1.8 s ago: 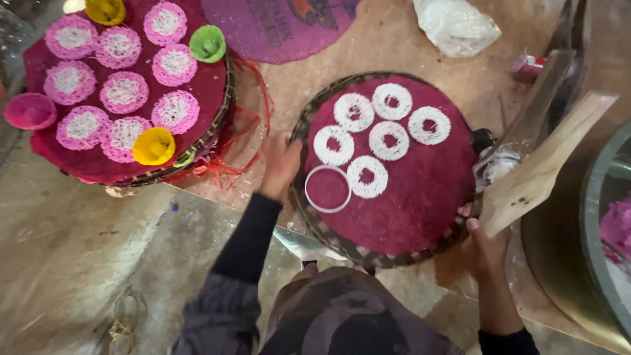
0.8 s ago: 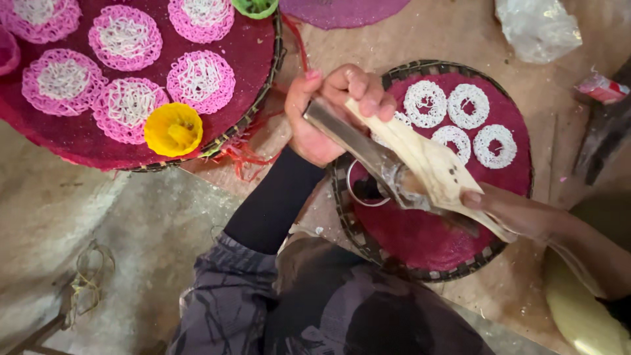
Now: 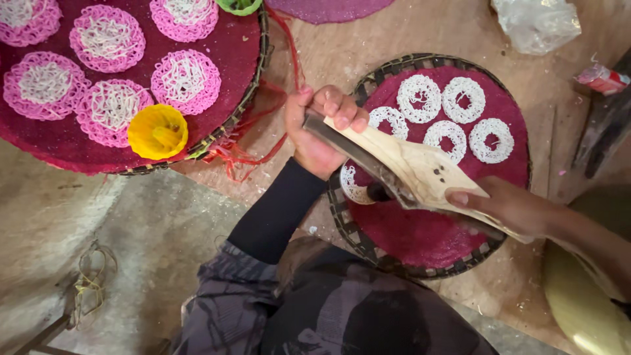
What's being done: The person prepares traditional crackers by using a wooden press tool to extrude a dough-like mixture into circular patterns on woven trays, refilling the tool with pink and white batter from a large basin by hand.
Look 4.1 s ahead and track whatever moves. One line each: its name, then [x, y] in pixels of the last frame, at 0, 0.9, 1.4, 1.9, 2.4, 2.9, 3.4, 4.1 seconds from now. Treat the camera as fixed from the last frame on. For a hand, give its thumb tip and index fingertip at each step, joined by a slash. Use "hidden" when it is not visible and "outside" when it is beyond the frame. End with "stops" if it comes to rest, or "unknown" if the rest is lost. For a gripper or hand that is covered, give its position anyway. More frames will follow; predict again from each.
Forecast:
light wooden press plunger: [426, 173] [425, 172] [415, 135] [363, 139] [363, 153] [450, 247] outside outside
press barrel with dark wooden handles: [389, 180] [389, 182] [367, 152] [316, 158] [274, 138] [377, 206] [474, 260] [469, 240]
white plastic ring mold: [363, 181] [363, 181] [363, 181] [371, 187] [388, 225] hidden hidden [386, 226]
left hand: [304, 87]/[324, 114] [291, 74]/[338, 89] [429, 171]/[427, 117] [364, 159]/[361, 123] [382, 181]/[362, 138] [464, 258]/[485, 236] [441, 268]/[453, 243] [468, 261]/[476, 231]
right hand: [448, 194]/[464, 217] [447, 199]/[469, 225] [427, 192]/[422, 164] [352, 199]/[369, 164] [368, 248]/[414, 206] outside/[585, 223] [623, 286]/outside outside

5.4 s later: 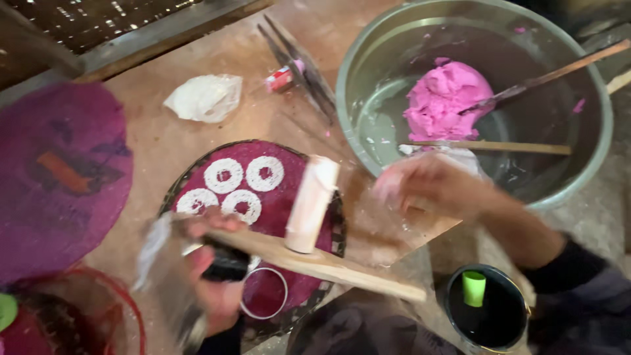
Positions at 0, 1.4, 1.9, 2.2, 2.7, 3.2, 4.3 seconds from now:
light wooden press plunger: [304, 247] [194, 165] [224, 149] [240, 121] [142, 162] [68, 199] [111, 162]
press barrel with dark wooden handles: [182, 266] [197, 230] [252, 231] [321, 175] [250, 187] [172, 199] [73, 248]
wooden-handled spatula with white dough: [488, 147] [509, 164] [521, 172] [471, 163] [387, 210] [27, 238] [457, 132]
left hand: [212, 255]/[194, 231] [168, 236]/[152, 228] [229, 214]/[214, 206] [312, 158]/[296, 150] [244, 178]/[235, 167] [182, 189]/[127, 181] [119, 224]/[68, 217]
right hand: [391, 187]/[377, 186] [464, 173]/[457, 173] [470, 185]/[463, 183] [507, 162]/[483, 146] [374, 209]/[333, 176] [245, 217]/[201, 184] [481, 168]/[476, 155]

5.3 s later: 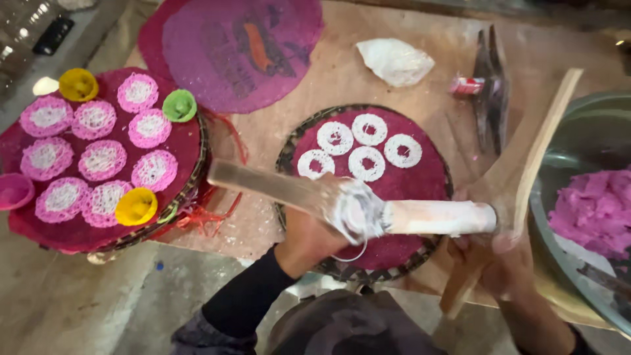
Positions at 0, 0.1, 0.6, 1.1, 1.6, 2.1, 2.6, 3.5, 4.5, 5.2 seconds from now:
light wooden press plunger: [493, 212] [484, 216] [411, 246] [485, 208] [476, 199] [404, 193] [343, 181] [340, 195] [322, 195] [388, 189]
press barrel with dark wooden handles: [350, 209] [351, 223] [363, 257] [420, 183] [417, 180] [341, 201] [315, 207] [313, 211] [294, 213] [354, 204]
left hand: [367, 221]/[359, 192] [372, 239]/[362, 209] [372, 277]/[370, 253] [298, 230]/[271, 219] [285, 224]/[272, 218] [208, 122]/[238, 92] [192, 168]/[230, 133] [203, 165]/[223, 162] [196, 166]/[210, 166] [227, 177]/[274, 133]
right hand: [509, 236]/[472, 208] [479, 254]/[471, 206] [407, 294]/[430, 214] [451, 272]/[413, 223] [449, 263]/[417, 213] [443, 252]/[421, 218] [405, 191]/[394, 214] [382, 203]/[394, 206] [355, 208]/[381, 211] [414, 210]/[416, 213]

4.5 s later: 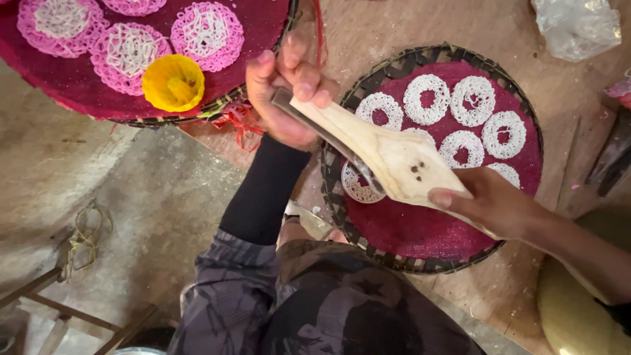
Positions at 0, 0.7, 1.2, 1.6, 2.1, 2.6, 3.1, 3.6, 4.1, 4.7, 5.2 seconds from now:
light wooden press plunger: [404, 166] [462, 179] [442, 147] [402, 126] [393, 111] [493, 213] [474, 222] [447, 216] [452, 204] [459, 218] [407, 154]
press barrel with dark wooden handles: [360, 170] [412, 175] [384, 167] [355, 154] [368, 156] [447, 223] [429, 221] [411, 218] [411, 196] [420, 219] [386, 198]
white plastic ring mold: [365, 179] [365, 179] [365, 179] [364, 180] [408, 210] [406, 210] stops
left hand: [266, 56]/[285, 65] [317, 103]/[399, 61] [429, 182]/[427, 124] [404, 175]/[399, 123] [404, 173]/[396, 129] [470, 253]/[484, 189] [358, 89]/[404, 142] [351, 109]/[362, 142] [361, 101]/[360, 131] [352, 109]/[386, 132] [418, 185]/[414, 142]
right hand: [430, 193]/[444, 201] [485, 220]/[473, 215] [410, 208]/[417, 161] [352, 200]/[377, 147] [386, 230]/[436, 187] [512, 289]/[483, 246] [490, 243]/[470, 252] [463, 237]/[464, 247] [464, 231]/[492, 251] [473, 245]/[494, 275] [432, 232]/[443, 195]

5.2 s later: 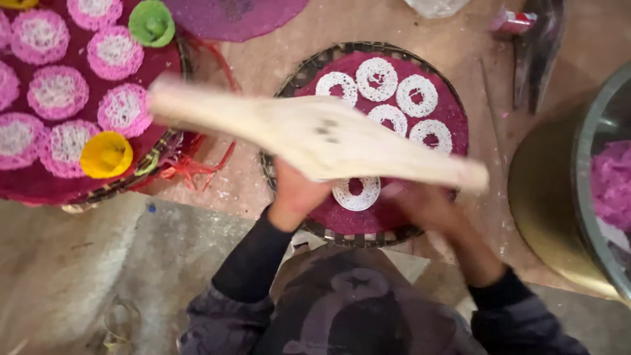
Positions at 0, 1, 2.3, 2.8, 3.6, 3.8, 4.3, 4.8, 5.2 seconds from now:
light wooden press plunger: [323, 136] [260, 136] [560, 251] [545, 249] [548, 148] [512, 102] [464, 81] [445, 83] [490, 84]
press barrel with dark wooden handles: [328, 182] [250, 168] [409, 218] [395, 204] [429, 218] [439, 209] [454, 195] [446, 173] [470, 185]
white plastic ring mold: [356, 187] [399, 179] [416, 171] stops
left hand: [342, 158]/[327, 125] [305, 159]/[280, 131] [381, 234]/[373, 214] [381, 228]/[392, 213] [471, 236]/[491, 212] [484, 185]/[490, 165] [477, 153]/[469, 140] [457, 151]/[427, 116] [490, 177]/[493, 139]
right hand: [386, 197]/[388, 163] [381, 195]/[432, 154] [509, 244]/[548, 224] [543, 291]/[576, 309] outside [563, 145]/[535, 144] [503, 193]/[505, 173] [475, 204]/[500, 173] [546, 239]/[570, 218]

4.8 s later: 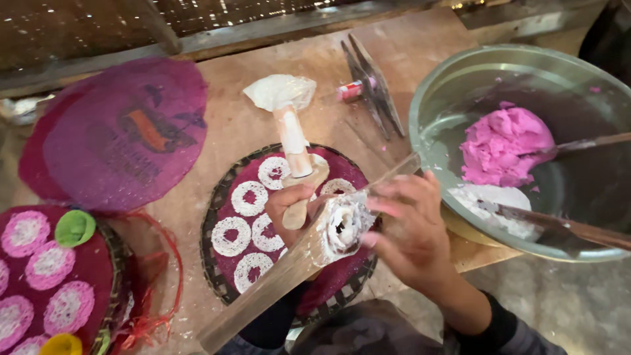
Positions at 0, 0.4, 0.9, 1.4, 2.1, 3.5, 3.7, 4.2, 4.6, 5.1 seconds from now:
light wooden press plunger: [301, 168] [319, 160] [314, 148] [295, 162] [309, 154] [252, 119] [258, 97] [364, 267] [434, 203] [402, 230]
press barrel with dark wooden handles: [340, 227] [350, 231] [338, 230] [322, 241] [340, 223] [323, 149] [274, 152] [252, 195] [299, 227] [311, 255]
wooden-handled spatula with white dough: [562, 225] [562, 225] [585, 219] [565, 213] [547, 216] [418, 228] [517, 202] [522, 214] stops
left hand: [340, 205]/[302, 195] [363, 216]/[345, 192] [304, 190]/[314, 176] [268, 198]/[288, 181] [311, 176]/[338, 186] [322, 140]/[287, 133] [299, 153]/[257, 129] [291, 219]/[305, 185] [305, 228]/[295, 211] [330, 271]/[317, 237]
right hand: [355, 245]/[357, 215] [407, 248]/[401, 229] [565, 214]/[560, 210] [540, 214]/[535, 216] [548, 224]/[542, 221] [423, 234]/[423, 219] [529, 221]/[525, 207] [365, 270]/[343, 252] [456, 204]/[416, 178] [395, 267]/[401, 190]

